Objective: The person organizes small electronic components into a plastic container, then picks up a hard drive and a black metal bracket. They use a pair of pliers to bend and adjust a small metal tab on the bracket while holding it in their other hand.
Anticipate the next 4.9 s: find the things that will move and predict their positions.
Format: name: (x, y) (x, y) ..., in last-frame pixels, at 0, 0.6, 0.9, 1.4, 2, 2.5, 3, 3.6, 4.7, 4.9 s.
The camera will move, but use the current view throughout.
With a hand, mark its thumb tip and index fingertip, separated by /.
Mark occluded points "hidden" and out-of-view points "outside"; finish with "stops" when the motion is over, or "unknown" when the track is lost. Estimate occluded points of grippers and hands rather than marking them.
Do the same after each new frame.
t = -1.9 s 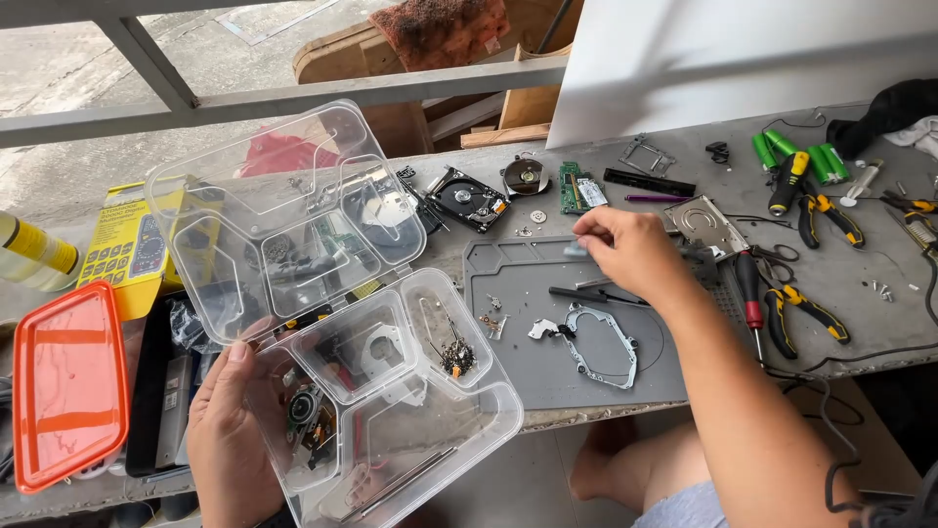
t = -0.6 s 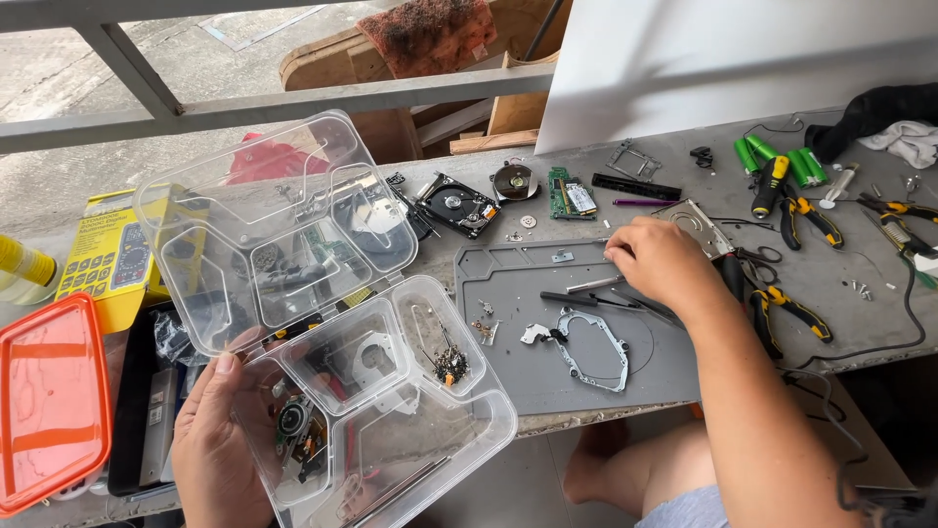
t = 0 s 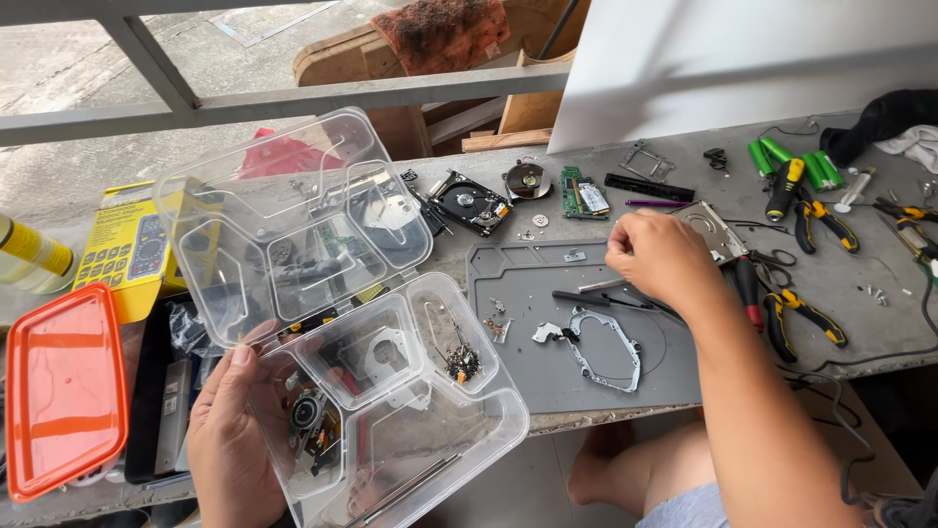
ring-shaped metal frame bracket: (605, 349) (605, 349) (605, 349) (605, 349) (595, 362) (558, 266) (521, 262) stops
round disc motor: (526, 180) (526, 180) (526, 180) (526, 180) (526, 180) (526, 180) (526, 180) (526, 180) (530, 180) (520, 206)
right hand: (620, 251)/(621, 256) (466, 355)/(462, 347) (470, 350)/(474, 347) (623, 335)/(608, 323) (610, 332)/(593, 322) (574, 242)/(568, 239) (578, 306)/(572, 300) (538, 318)/(538, 318) (529, 201)/(525, 168) (519, 235)/(521, 206)

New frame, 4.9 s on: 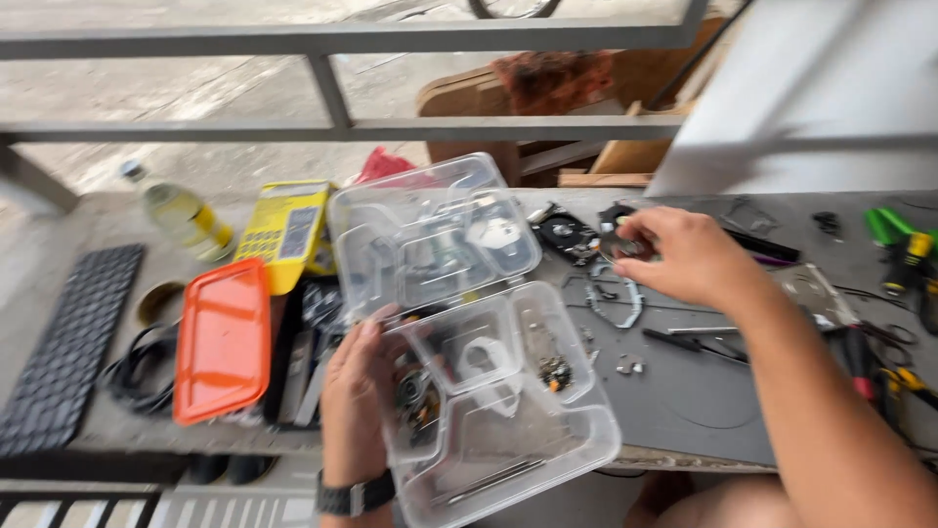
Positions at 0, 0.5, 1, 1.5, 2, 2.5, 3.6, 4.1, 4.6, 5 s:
clear plastic compartment box: (472, 334) (463, 333) (469, 336) (460, 334) (465, 315) stops
round disc motor: (626, 242) (464, 411) (482, 461) (480, 456) (477, 450) (480, 450) (473, 450) (463, 444) stops
black laptop cooling fan: hidden (618, 229) (618, 229) (618, 229) (623, 222) (641, 210) (512, 436) (501, 438) (503, 440) (509, 436)
right hand: (620, 269)/(624, 242) (480, 445)/(464, 406) (515, 485)/(480, 451) (526, 444)/(512, 438) (642, 233)/(624, 206) (639, 235)/(639, 185) (679, 253)/(665, 247) (641, 255)/(636, 260) (618, 268)/(605, 252) (580, 274)/(579, 255)

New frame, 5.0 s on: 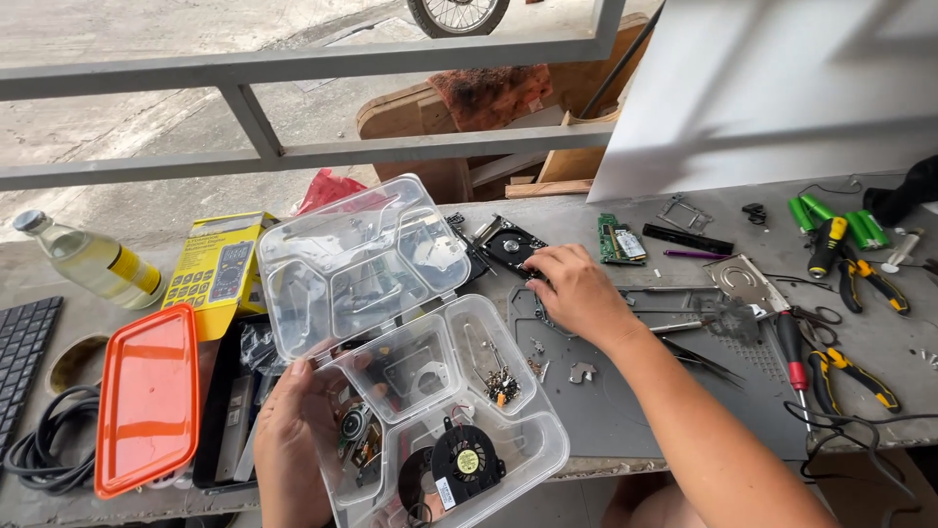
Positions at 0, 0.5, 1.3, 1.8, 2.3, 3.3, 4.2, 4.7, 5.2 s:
opened black hard drive: (514, 248) (552, 254) (566, 225) (576, 219) (588, 239) (606, 252) (608, 245) stops
right hand: (529, 285)/(527, 266) (549, 253)/(543, 245) (614, 225)/(607, 232) (609, 232)/(606, 240) (628, 225)/(583, 230) (620, 241)/(607, 238) (607, 259)/(632, 205) (610, 261)/(634, 204) (617, 256)/(637, 204)

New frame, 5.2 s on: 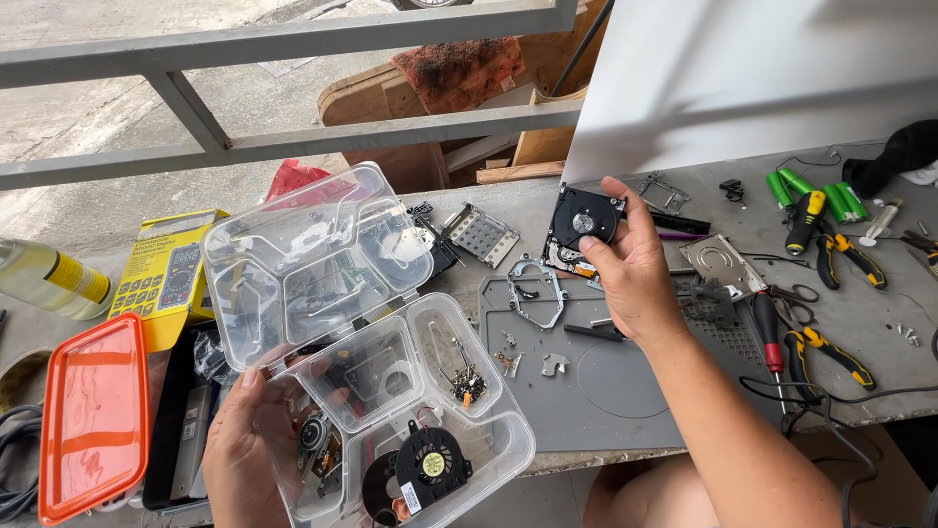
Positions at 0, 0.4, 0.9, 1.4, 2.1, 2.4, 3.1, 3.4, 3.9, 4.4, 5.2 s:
right hand: (586, 241)/(605, 186) (587, 251)/(602, 187) (597, 243)/(589, 205) (587, 247)/(583, 218) (583, 251)/(579, 217) (581, 253)/(583, 200) (570, 249)/(586, 192) (571, 254)/(584, 193) (568, 251)/(581, 194) (567, 255)/(599, 186) (570, 255)/(611, 180)

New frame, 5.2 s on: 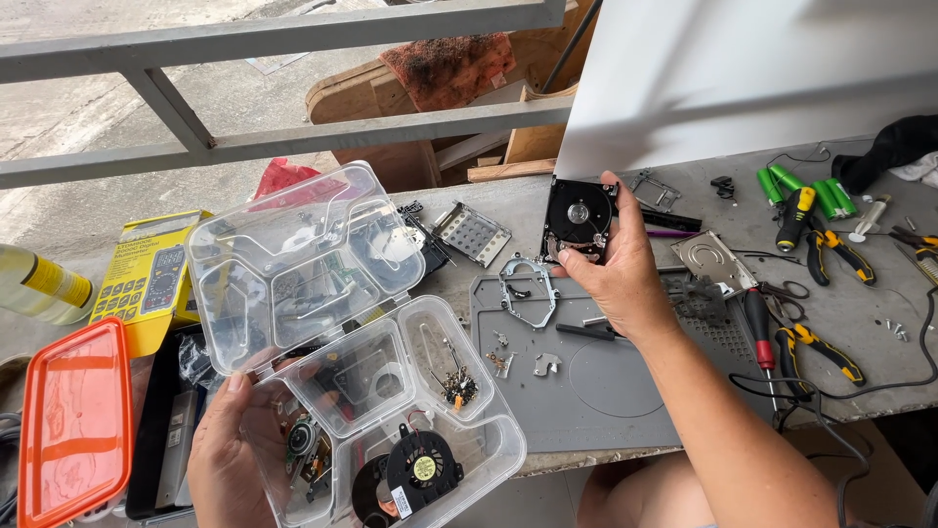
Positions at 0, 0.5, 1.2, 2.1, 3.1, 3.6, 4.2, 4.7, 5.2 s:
clear plastic compartment box: (358, 342) (358, 346) (407, 412) outside outside (582, 447) (503, 471) (499, 482) (510, 478)
round disc motor: (372, 490) (380, 486) outside outside hidden hidden hidden hidden hidden
black laptop cooling fan: (422, 469) (429, 462) outside outside outside (620, 445) (539, 461) (538, 465) (554, 457)
opened black hard drive: (577, 221) (597, 246) (609, 395) (637, 430) stops
black tray of tools: (166, 427) (166, 427) (166, 427) (166, 427) (166, 427) (166, 427) (177, 425) (162, 418) (137, 432)
orange plastic lid: (75, 421) (75, 421) (75, 421) (75, 421) (75, 421) (75, 421) (75, 421) (37, 433) (38, 431)
left hand: (243, 377)/(280, 354) (245, 377)/(277, 351) (267, 439)/(292, 402) outside outside outside/(273, 508) (225, 473)/(194, 487) (203, 472)/(155, 467) (298, 505)/(280, 485)
right hand: (562, 254)/(603, 178) (590, 265)/(612, 197) (624, 399)/(617, 357) (483, 437)/(458, 410) (626, 428)/(574, 387) (653, 396)/(643, 368) (560, 404)/(544, 364) (558, 411)/(537, 371) (571, 383)/(532, 370)

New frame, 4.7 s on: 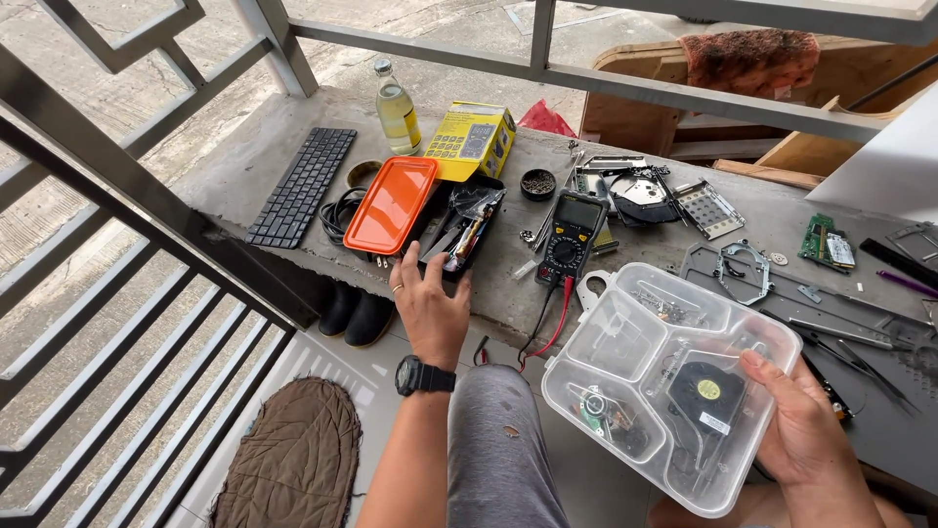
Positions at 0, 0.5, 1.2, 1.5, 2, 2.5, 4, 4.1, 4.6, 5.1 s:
clear plastic compartment box: (671, 384) (686, 384) (703, 383) (708, 384) (758, 391) (788, 391) (622, 299) stops
black laptop cooling fan: (706, 393) (727, 392) (742, 394) (746, 394) (796, 404) (827, 409) hidden hidden hidden hidden
digital multimeter with leads: (570, 239) (570, 239) (532, 233) (514, 231) stops
flat silver slotted plate: (594, 290) (594, 290) (594, 290) (594, 290) (594, 290) (591, 281) (674, 321) (690, 307) (703, 263) hidden
left hand: (466, 274)/(445, 256) (526, 319)/(516, 304) (546, 267)/(502, 231) (527, 270)/(485, 234) (562, 303)/(535, 270) (606, 301)/(594, 267) (662, 305)/(665, 298) (683, 288)/(679, 279) (646, 280)/(637, 269) (643, 280)/(639, 267)
right hand: (752, 358)/(740, 325) (781, 339)/(737, 322) (800, 346)/(749, 335) (805, 349)/(762, 330) (870, 359)/(786, 355) (922, 372)/(822, 368) (716, 318)/(713, 286) (722, 291)/(716, 270) (716, 223)/(722, 223) (638, 224)/(618, 187)

